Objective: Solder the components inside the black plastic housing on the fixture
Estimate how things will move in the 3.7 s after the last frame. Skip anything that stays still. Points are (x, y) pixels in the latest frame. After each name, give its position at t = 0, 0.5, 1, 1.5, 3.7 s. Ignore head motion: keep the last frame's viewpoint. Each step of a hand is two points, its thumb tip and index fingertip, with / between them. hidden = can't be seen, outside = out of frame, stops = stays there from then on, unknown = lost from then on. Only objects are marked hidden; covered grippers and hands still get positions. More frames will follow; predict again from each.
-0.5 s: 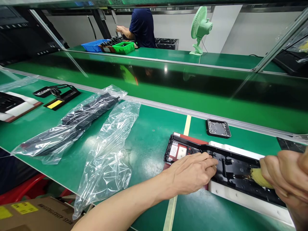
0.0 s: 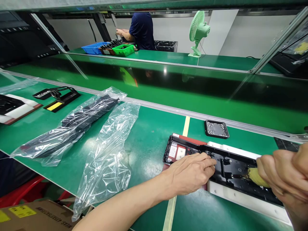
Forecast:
yellow-handled soldering iron: hidden (262, 178) (263, 178) (264, 179) (281, 181)

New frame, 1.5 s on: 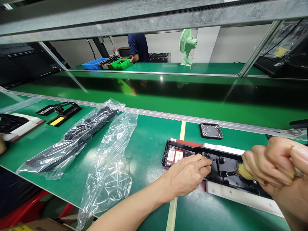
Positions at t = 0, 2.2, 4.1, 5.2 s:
yellow-handled soldering iron: (247, 171) (261, 171) (278, 146) (267, 152)
right hand: (285, 146)/(288, 176) outside outside outside

